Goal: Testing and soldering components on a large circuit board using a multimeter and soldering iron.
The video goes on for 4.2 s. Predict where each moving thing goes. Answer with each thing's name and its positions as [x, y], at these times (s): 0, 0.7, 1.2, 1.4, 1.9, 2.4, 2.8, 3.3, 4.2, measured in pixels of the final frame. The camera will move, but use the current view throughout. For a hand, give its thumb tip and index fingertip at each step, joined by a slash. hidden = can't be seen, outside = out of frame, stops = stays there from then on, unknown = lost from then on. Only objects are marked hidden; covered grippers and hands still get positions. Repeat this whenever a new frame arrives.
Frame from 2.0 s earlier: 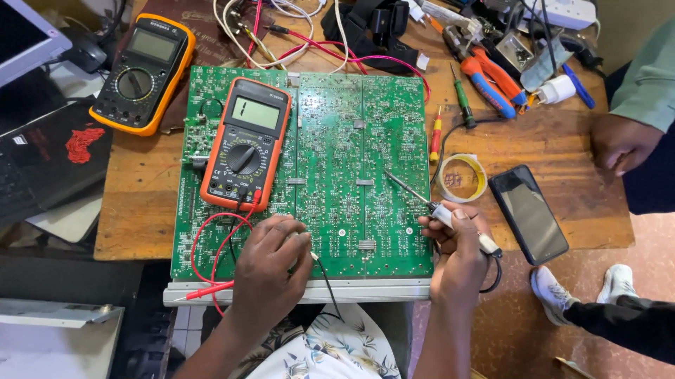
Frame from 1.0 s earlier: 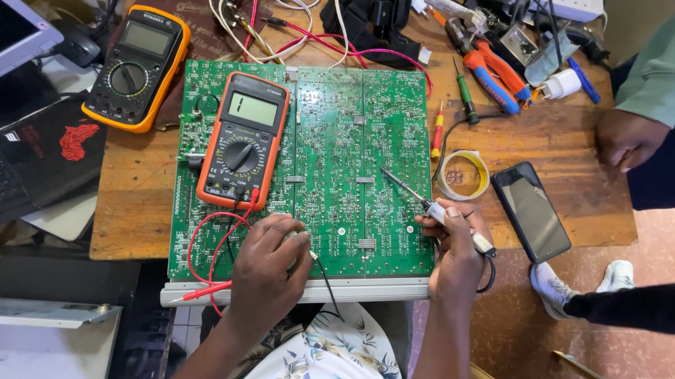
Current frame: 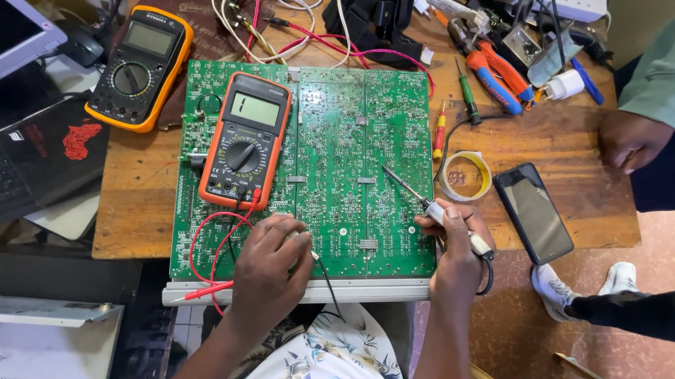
soldering iron with grey-white handle: [436, 212] [439, 214] [433, 214] [432, 213] [442, 212] [441, 211] [445, 208] [454, 204] [452, 223]
right hand: [451, 212]/[436, 205] [458, 215]/[443, 207] [449, 211]/[435, 208] [447, 211]/[435, 209] [462, 212]/[446, 205] [461, 209]/[444, 206] [464, 205]/[446, 200] [470, 200]/[454, 199] [469, 221]/[456, 216]

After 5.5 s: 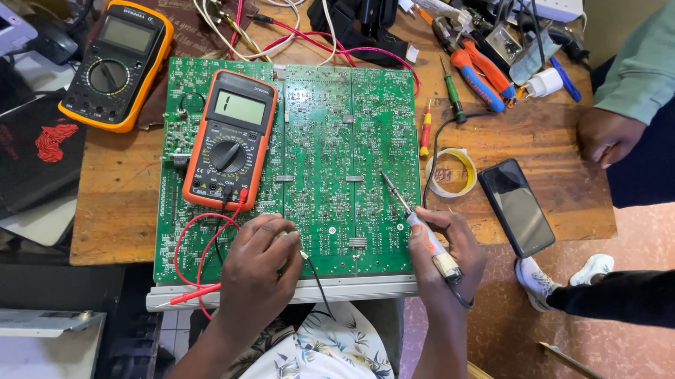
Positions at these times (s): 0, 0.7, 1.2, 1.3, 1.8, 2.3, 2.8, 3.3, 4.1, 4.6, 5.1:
soldering iron with grey-white handle: [420, 226] [419, 227] [422, 225] [423, 223] [426, 222] [425, 222] [426, 222] [443, 214] [485, 208] [446, 218] [438, 219]
left hand: [298, 242]/[298, 236] [297, 242]/[298, 236] [298, 241]/[299, 235] [298, 241]/[299, 235] [298, 241]/[299, 235] [298, 240]/[298, 235] [298, 240]/[299, 234] [300, 240]/[300, 234] [297, 239]/[298, 236] [321, 220]/[326, 224] [323, 230]/[328, 232]
right hand: [419, 227]/[418, 212] [417, 228]/[414, 214] [422, 227]/[420, 213] [423, 227]/[419, 213] [428, 227]/[426, 213] [426, 225]/[424, 213] [427, 225]/[424, 212] [453, 217]/[452, 205] [502, 217]/[484, 213] [445, 225]/[449, 207] [441, 218]/[439, 204]

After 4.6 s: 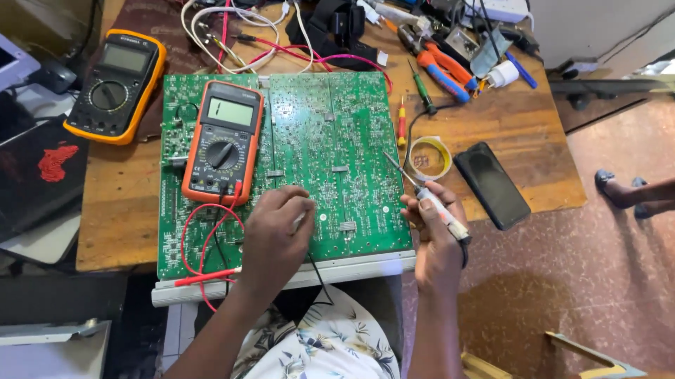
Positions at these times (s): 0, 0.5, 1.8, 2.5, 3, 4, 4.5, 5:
soldering iron with grey-white handle: [425, 196] [417, 197] [415, 195] [419, 191] [419, 190] [508, 186] [508, 190] [494, 191]
right hand: [425, 201]/[427, 187] [419, 195]/[418, 184] [418, 190]/[411, 192] [428, 187]/[418, 187] [427, 188]/[417, 187] [527, 191]/[501, 183] [524, 197]/[505, 191] [508, 192]/[491, 188]

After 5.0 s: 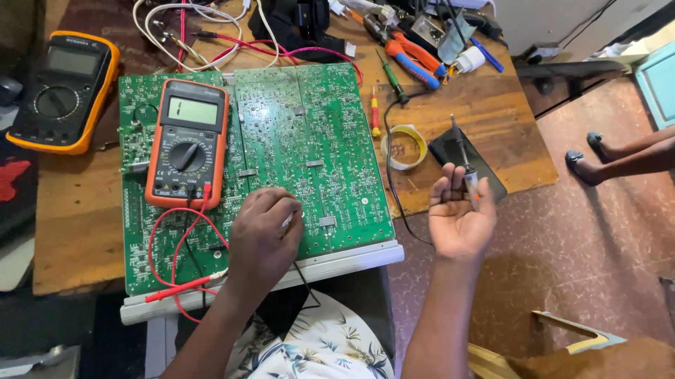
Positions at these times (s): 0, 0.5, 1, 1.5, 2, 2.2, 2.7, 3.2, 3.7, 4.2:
soldering iron with grey-white handle: [470, 179] [491, 174] [476, 164] [470, 154] [457, 149] [403, 188] [414, 184] [396, 192] stops
right hand: [484, 179]/[467, 176] [506, 180]/[500, 159] [458, 163]/[466, 148] [467, 152]/[461, 140] [459, 141]/[458, 128] [408, 189]/[404, 170] [422, 185]/[416, 168] [403, 192]/[396, 175] stops

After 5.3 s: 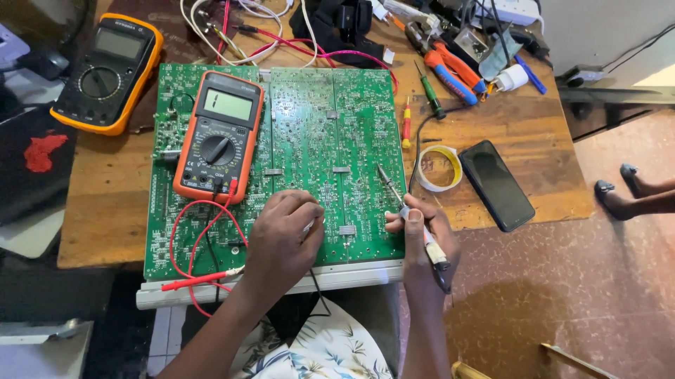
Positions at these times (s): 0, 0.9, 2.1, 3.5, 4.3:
soldering iron with grey-white handle: [410, 216] [419, 218] [428, 213] [395, 228] [431, 212]
small piece of silver solder wire: [308, 226] [312, 227] [313, 228] [312, 227] [342, 193]
left hand: [321, 216]/[324, 214] [326, 214]/[325, 214] [324, 217]/[329, 217] [325, 217]/[326, 217] [351, 187]/[355, 191]
right hand: [416, 210]/[405, 200] [431, 215]/[420, 201] [443, 212]/[426, 198] [389, 224]/[384, 210] [443, 209]/[428, 197]

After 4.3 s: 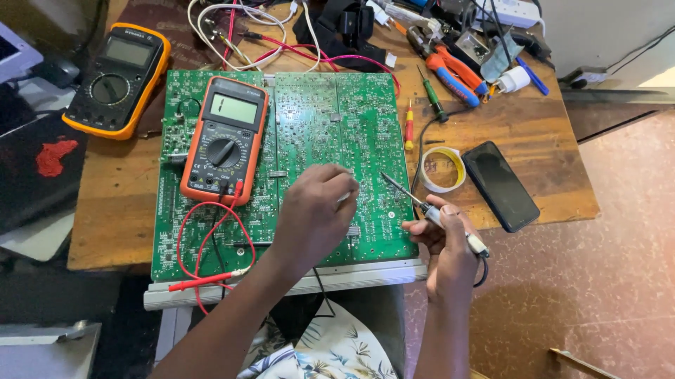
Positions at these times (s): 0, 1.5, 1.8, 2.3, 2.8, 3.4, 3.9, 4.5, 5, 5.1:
soldering iron with grey-white handle: [432, 214] [436, 213] [446, 223] [432, 223] [428, 223] [441, 225] [434, 230] stops
small piece of silver solder wire: [344, 196] [314, 222] [308, 240] stops
left hand: [353, 190]/[357, 194] [325, 213]/[328, 214] [322, 225]/[327, 222] stops
right hand: [444, 211]/[429, 199] [449, 208]/[432, 196] [463, 225]/[448, 210] [446, 220]/[431, 209] [441, 220]/[426, 209] [454, 224]/[439, 211] [446, 227]/[431, 216] [446, 226]/[431, 214] [450, 231]/[434, 219] [447, 231]/[432, 220]

